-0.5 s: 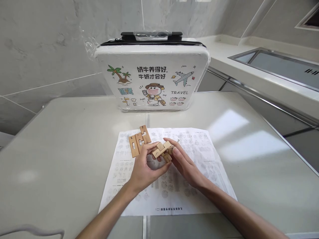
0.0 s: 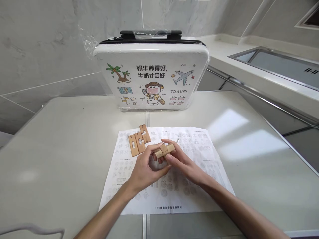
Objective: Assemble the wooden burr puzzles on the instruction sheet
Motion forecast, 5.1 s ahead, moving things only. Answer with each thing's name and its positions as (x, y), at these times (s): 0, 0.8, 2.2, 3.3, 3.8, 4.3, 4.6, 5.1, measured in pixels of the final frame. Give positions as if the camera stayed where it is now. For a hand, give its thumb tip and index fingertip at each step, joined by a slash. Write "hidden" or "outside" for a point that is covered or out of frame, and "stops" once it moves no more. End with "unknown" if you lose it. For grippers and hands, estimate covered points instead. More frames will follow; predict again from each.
small wooden burr puzzle of square bars: (164, 151) (165, 154) (202, 130) stops
flat wooden piece with closed oval slot: (133, 145) (133, 145) hidden hidden (148, 148) stops
flat wooden piece with narrow side notch: (140, 142) (140, 142) hidden hidden (155, 150) stops
flat wooden piece with wide C-shaped notch: (145, 133) (145, 133) (144, 133) (164, 147) (163, 146) (165, 150) stops
left hand: (171, 165)/(164, 147) (170, 164)/(165, 144) (152, 147)/(152, 136) (163, 158)/(168, 148) (153, 147)/(148, 142) (153, 147)/(149, 147) (153, 148)/(149, 142) (155, 149)/(151, 148)
right hand: (167, 154)/(161, 140) (171, 143)/(168, 154) (200, 130)/(200, 133) (174, 143)/(174, 148) (164, 159)/(160, 145) (163, 159)/(162, 151) stops

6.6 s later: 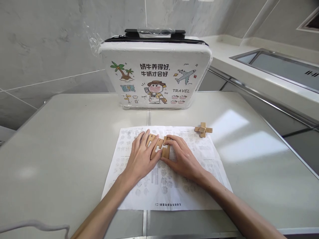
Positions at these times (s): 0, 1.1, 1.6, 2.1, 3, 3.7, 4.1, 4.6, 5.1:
flat wooden piece with narrow side notch: (158, 146) (159, 146) (162, 146) (167, 152) (164, 154) (139, 133) (138, 136) (143, 139) (141, 136)
flat wooden piece with wide C-shaped notch: (166, 147) (166, 147) (172, 140) (174, 145) (173, 145) (172, 140) (171, 142) stops
left hand: (160, 150)/(160, 136) (159, 148)/(159, 151) (161, 148)/(164, 157) (164, 151)/(171, 163) (161, 147)/(160, 163) (145, 136)/(146, 139) (149, 144)/(137, 145) (149, 143)/(141, 150) (153, 138)/(154, 144)
right hand: (163, 156)/(163, 145) (162, 157)/(166, 142) (176, 148)/(174, 136) (183, 155)/(170, 137) (183, 162)/(169, 136) (169, 154)/(171, 132) (169, 157)/(170, 132) (171, 155)/(169, 133) (171, 146)/(166, 134)

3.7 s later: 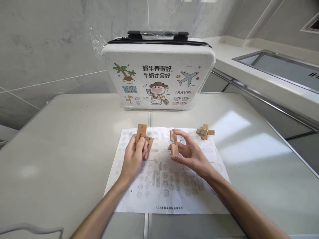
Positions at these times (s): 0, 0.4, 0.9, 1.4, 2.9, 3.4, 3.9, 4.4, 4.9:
flat wooden piece with closed oval slot: (149, 146) (147, 147) (147, 144) (152, 140) (165, 147) (159, 142) (160, 141) stops
flat wooden piece with narrow side notch: (141, 135) (140, 137) (145, 140) (143, 138) (161, 154) (157, 148) (157, 149) (159, 150) (159, 151)
flat wooden piece with wide C-shaped notch: (174, 143) (173, 144) (172, 145) (172, 146) (173, 151) (168, 150) stops
left hand: (147, 138)/(148, 141) (151, 146)/(138, 147) (151, 144)/(143, 152) (155, 140)/(156, 146) (164, 156)/(166, 141) (155, 148)/(159, 136) (154, 151)/(161, 137) (153, 153)/(162, 137) (153, 154)/(164, 138)
right hand: (172, 157)/(173, 134) (171, 159)/(172, 134) (173, 157)/(171, 135) (174, 149)/(168, 136) (169, 151)/(170, 155) (168, 155)/(158, 147) (167, 154)/(164, 160) (166, 153)/(165, 162) (166, 153)/(169, 165)

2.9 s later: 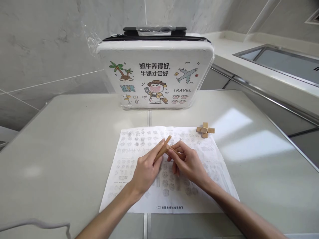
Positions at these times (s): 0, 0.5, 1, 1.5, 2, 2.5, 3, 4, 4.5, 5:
flat wooden piece with closed oval slot: (163, 147) (157, 141) (158, 141) (159, 142) (160, 143) (167, 146) (167, 146) (165, 146) (166, 145) (168, 142)
flat wooden piece with narrow side notch: (159, 153) (155, 147) (156, 149) (157, 150) (158, 151) (162, 156) (163, 156) (159, 157) (159, 155) (154, 151)
flat wooden piece with wide C-shaped notch: (172, 151) (167, 150) (167, 149) (168, 150) (168, 150) (163, 144) (163, 143) (161, 144) (161, 142) (166, 138)
left hand: (163, 155)/(165, 140) (154, 148)/(158, 136) (153, 151)/(159, 136) (152, 153)/(161, 137) (152, 153)/(162, 138) (158, 158)/(169, 143) (161, 158)/(165, 148) (159, 157)/(167, 150) (159, 155)/(163, 149) (156, 151)/(162, 146)
right hand: (168, 150)/(169, 154) (167, 155)/(157, 146) (166, 154)/(163, 160) (165, 153)/(164, 161) (164, 153)/(168, 165) (166, 151)/(166, 162) (167, 150)/(166, 157) (165, 152)/(165, 166) (164, 153)/(161, 163) (168, 147)/(164, 154)

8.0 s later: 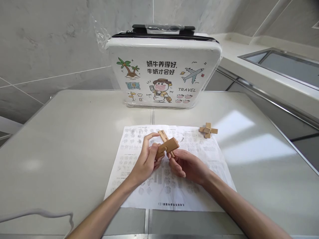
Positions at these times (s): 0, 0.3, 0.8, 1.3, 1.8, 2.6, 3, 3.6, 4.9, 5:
flat wooden piece with closed oval slot: (168, 148) (164, 154) (166, 159) (167, 162) (164, 163) (184, 133) (198, 128) stops
flat wooden piece with narrow side notch: (167, 148) (169, 152) (171, 159) (169, 166) (171, 166) (184, 131) (195, 129) stops
flat wooden piece with wide C-shaped notch: (165, 141) (167, 147) (169, 149) (168, 153) (166, 157) (183, 132) (194, 126) stops
left hand: (159, 142)/(162, 138) (160, 145)/(160, 141) (161, 146)/(161, 162) (158, 147)/(163, 166) (162, 145)/(162, 170) (162, 142)/(162, 143) (169, 150)/(169, 152) (173, 154)/(173, 160) stops
right hand: (172, 151)/(171, 160) (170, 160)/(170, 173) (171, 167)/(169, 180) (168, 173)/(167, 186) (164, 174)/(180, 193) (183, 138)/(182, 147) (192, 129)/(194, 138) (169, 149)/(172, 156) stops

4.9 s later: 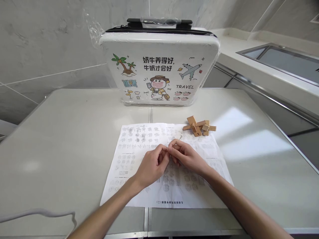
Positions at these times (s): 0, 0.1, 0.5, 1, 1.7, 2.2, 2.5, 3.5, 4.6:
flat wooden piece with closed oval slot: (195, 125) (195, 125) (195, 125) (195, 125) (195, 125) (195, 125) (195, 125) (195, 125) (174, 136)
flat wooden piece with narrow side notch: (194, 127) (194, 127) (194, 127) (194, 127) (194, 127) (194, 127) (194, 127) (194, 127) (174, 135)
flat wooden piece with wide C-shaped notch: (193, 123) (193, 123) (193, 123) (193, 123) (193, 123) (193, 123) (193, 123) (193, 123) (171, 135)
left hand: (171, 153)/(170, 158) (171, 153)/(171, 158) (171, 153)/(171, 158) (171, 153)/(171, 158) (171, 153)/(171, 158) (171, 153)/(171, 158) (171, 153)/(171, 158) (171, 153)/(171, 159) (159, 145)/(158, 138)
right hand: (167, 148)/(170, 154) (167, 148)/(170, 154) (167, 148)/(170, 154) (167, 147)/(170, 154) (167, 148)/(170, 154) (167, 148)/(170, 154) (167, 148)/(171, 154) (172, 141)/(175, 151) (175, 143)/(185, 158)

